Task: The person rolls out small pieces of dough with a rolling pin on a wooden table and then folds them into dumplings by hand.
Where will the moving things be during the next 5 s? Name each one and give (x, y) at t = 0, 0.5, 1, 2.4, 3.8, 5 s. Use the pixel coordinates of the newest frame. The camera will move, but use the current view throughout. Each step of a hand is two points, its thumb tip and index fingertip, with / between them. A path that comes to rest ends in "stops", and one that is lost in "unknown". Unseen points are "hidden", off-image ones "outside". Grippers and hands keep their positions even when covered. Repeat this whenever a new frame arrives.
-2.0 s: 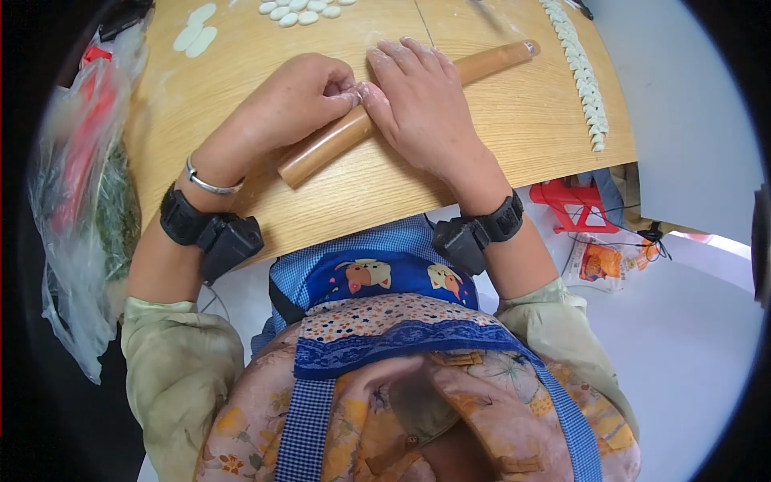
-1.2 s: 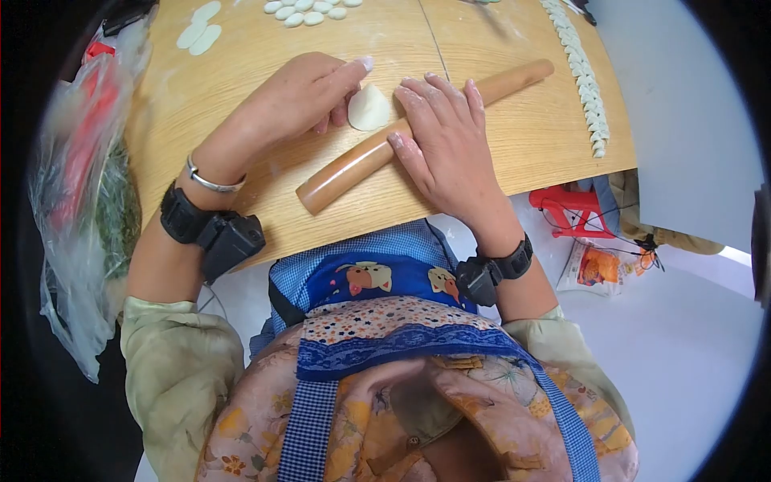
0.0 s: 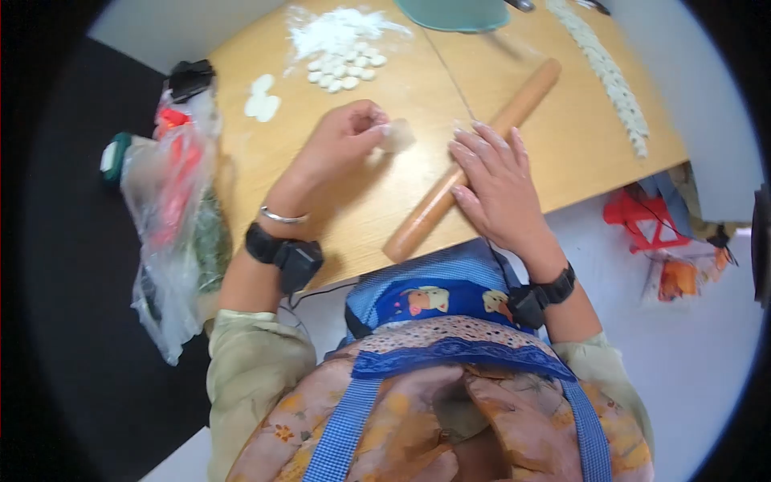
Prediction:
wooden rolling pin: (479, 157) (483, 152) (483, 151) (488, 150) (460, 155) (457, 152)
thin round dough wrapper: (395, 136) (275, 96) (267, 96) stops
small white dough disc: hidden hidden hidden (404, 131) (412, 169) (409, 160)
left hand: (392, 130)/(390, 131) (275, 84)/(276, 83) (245, 72)/(244, 73) (408, 118)/(409, 117) (409, 172)/(405, 168) (406, 157)/(398, 156)
right hand: (453, 189)/(454, 147) (460, 186)/(459, 149) (458, 187)/(460, 151) (460, 188)/(463, 155) (430, 177)/(431, 136) (421, 162)/(423, 125)

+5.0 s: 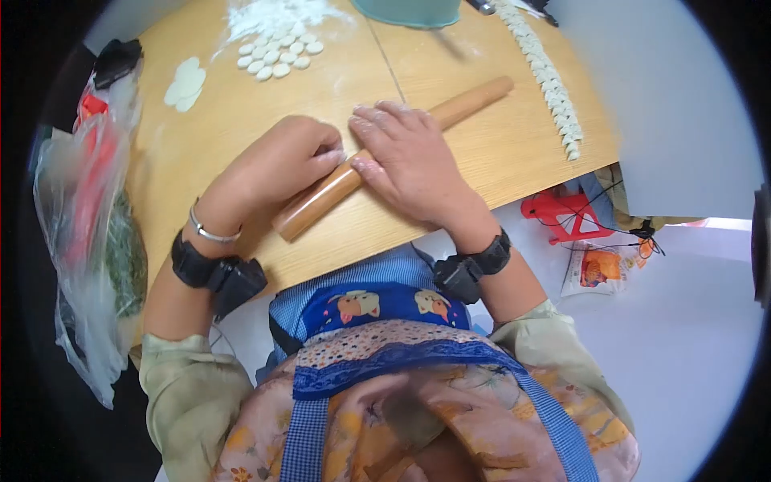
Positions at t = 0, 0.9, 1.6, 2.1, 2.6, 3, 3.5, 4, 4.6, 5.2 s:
wooden rolling pin: (395, 151) (406, 147) (426, 167) (410, 154) (398, 157) (396, 179) (382, 159) (390, 170) stops
small white dough disc: (341, 158) (347, 150) (340, 184) (348, 154) (338, 165) (337, 173) (344, 157) (337, 169) (340, 171) (333, 170)
left hand: (338, 154)/(328, 153) (344, 152)/(335, 153) (337, 181)/(342, 169) (342, 150)/(332, 154) (333, 165)/(329, 156) (333, 154)/(326, 153) (332, 149)/(320, 152) (334, 142)/(317, 160) (325, 156)/(321, 155) (329, 153)/(319, 163)
right hand: (356, 161)/(360, 120) (352, 168)/(358, 124) (370, 208)/(373, 156) (352, 174)/(359, 127) (352, 160)/(354, 121) (373, 193)/(371, 151) (348, 149)/(352, 115) (362, 174)/(365, 136) (368, 178)/(370, 134) (359, 166)/(363, 130)

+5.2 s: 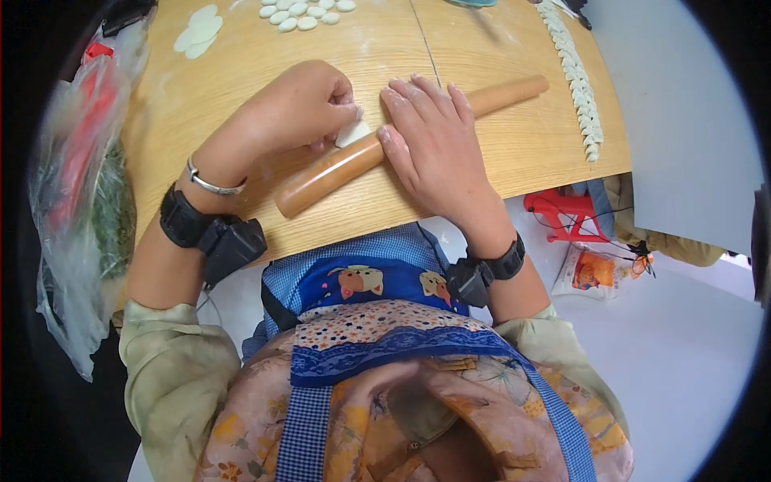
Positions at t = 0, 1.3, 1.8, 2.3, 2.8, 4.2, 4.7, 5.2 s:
wooden rolling pin: (412, 136) (406, 122) (414, 134) (414, 135) (417, 138) (409, 125) (410, 123) (418, 130)
small white dough disc: (352, 133) (361, 120) (354, 138) (359, 138) (357, 139) (358, 127) (360, 127) (369, 139)
left hand: (351, 115)/(338, 123) (356, 107)/(341, 112) (352, 113)/(350, 109) (353, 129)/(345, 115) (350, 121)/(348, 118) (354, 114)/(339, 116) (353, 112)/(335, 119) (362, 128)/(362, 116)
right hand: (383, 132)/(391, 94) (377, 109)/(383, 74) (390, 136)/(396, 94) (398, 140)/(403, 99) (401, 147)/(405, 103) (389, 126)/(396, 89) (397, 127)/(402, 88) (411, 145)/(417, 98)

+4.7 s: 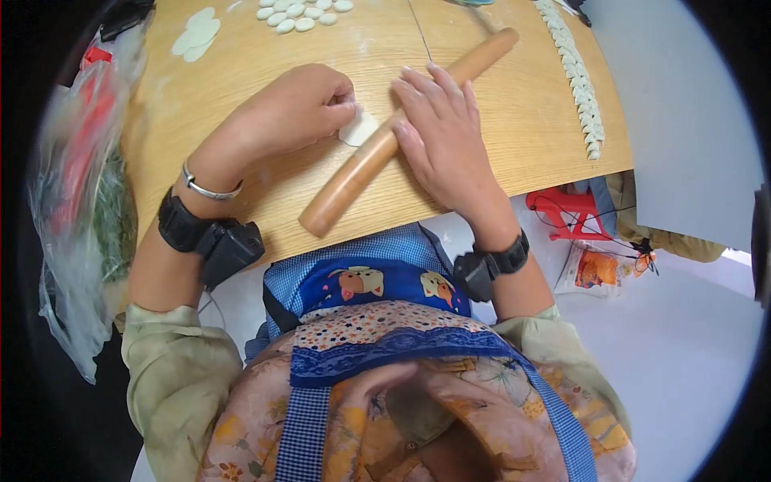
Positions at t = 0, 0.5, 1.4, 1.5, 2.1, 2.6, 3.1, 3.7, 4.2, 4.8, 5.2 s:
wooden rolling pin: (408, 123) (416, 131) (416, 134) (416, 134) (387, 102) (421, 134) (411, 126) (414, 127) (407, 119) (415, 127) (399, 108)
small white dough disc: (358, 128) (367, 140) (358, 134) (359, 137) (352, 99) (364, 137) (356, 133) (354, 137) (350, 129) (355, 125) (347, 116)
left hand: (351, 113)/(333, 120) (360, 129)/(360, 117) (349, 125)/(356, 118) (349, 131)/(353, 123) (356, 102)/(337, 116) (364, 119)/(353, 120) (365, 98)/(346, 121) (354, 124)/(344, 122) (358, 108)/(342, 118) (347, 111)/(343, 114) (349, 96)/(333, 120)
right hand: (395, 128)/(399, 88) (410, 145)/(415, 97) (408, 149)/(413, 106) (408, 149)/(412, 105) (357, 92)/(370, 61) (411, 147)/(415, 104) (393, 126)/(402, 89) (405, 135)/(410, 93) (389, 119)/(399, 83) (408, 136)/(417, 97) (373, 96)/(384, 68)

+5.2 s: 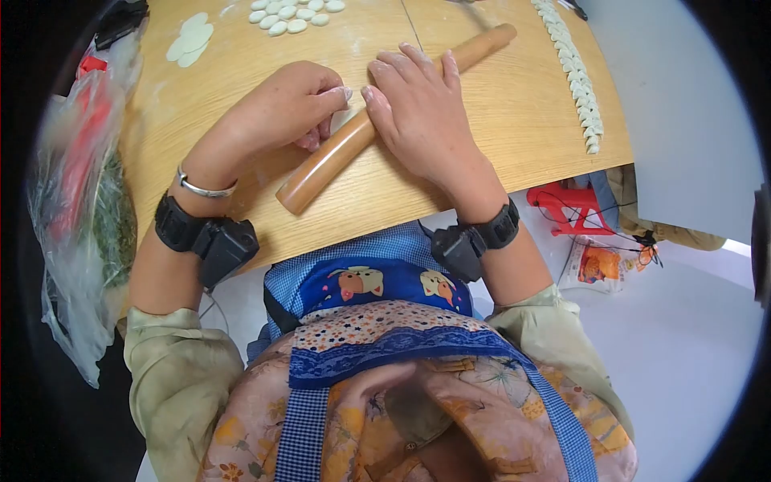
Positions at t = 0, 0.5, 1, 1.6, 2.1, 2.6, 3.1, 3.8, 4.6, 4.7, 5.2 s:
wooden rolling pin: (394, 106) (410, 122) (407, 118) (400, 106) (412, 120) (407, 115) (390, 92) (427, 88) (423, 93) (421, 100) (418, 118)
small white dough disc: (342, 116) (359, 119) (340, 124) (339, 118) (341, 110) (337, 122) (338, 100) (331, 119) (330, 110) (333, 116) (325, 110)
left hand: (343, 96)/(328, 121) (345, 113)/(341, 112) (354, 82)/(341, 109) (340, 106)/(324, 111) (343, 118)/(352, 103) (346, 98)/(338, 101) (337, 92)/(332, 95) (337, 121)/(335, 114) (343, 99)/(339, 100) (344, 101)/(340, 101) (330, 98)/(327, 97)
right hand: (367, 95)/(377, 67) (401, 129)/(408, 89) (389, 116)/(400, 82) (380, 101)/(389, 67) (401, 129)/(412, 83) (395, 117)/(403, 79) (362, 78)/(371, 50) (392, 109)/(402, 70) (395, 105)/(403, 78) (395, 106)/(402, 80) (388, 125)/(396, 106)

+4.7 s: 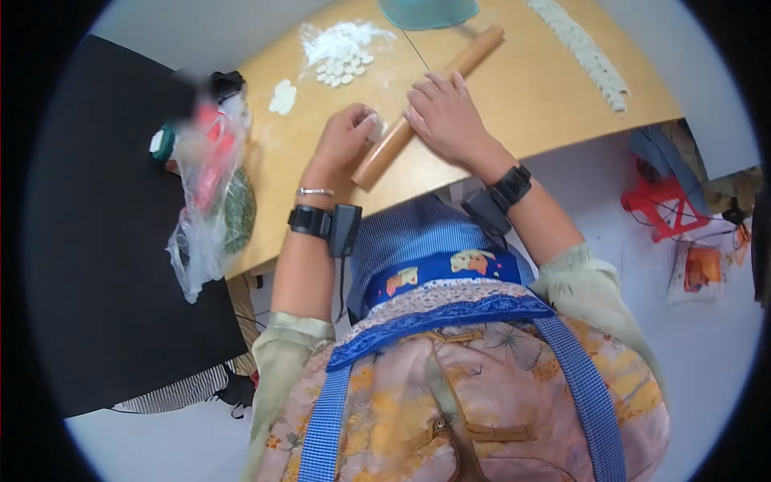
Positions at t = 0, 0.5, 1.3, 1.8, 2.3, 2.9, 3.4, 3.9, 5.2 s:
wooden rolling pin: (428, 105) (425, 116) (380, 101) (390, 111) (382, 109) (392, 117) (383, 115) (392, 119) (403, 114)
small white dough disc: (375, 129) (372, 127) (352, 109) (358, 127) (353, 124) (357, 129) (353, 133) (366, 138) (353, 121)
left hand: (378, 118)/(378, 119) (372, 119)/(372, 119) (347, 107)/(349, 111) (348, 126)/(353, 122) (349, 107)/(349, 116) (349, 129)/(350, 124) (347, 112)/(352, 111) (351, 136)/(349, 128) (346, 118)/(347, 113)
right hand: (407, 112)/(413, 96) (404, 125)/(410, 113) (350, 88)/(351, 84) (378, 108)/(373, 99) (354, 99)/(358, 94) (378, 112)/(377, 105) (350, 102)/(355, 97) (373, 112)/(376, 108) (374, 115)/(378, 112)

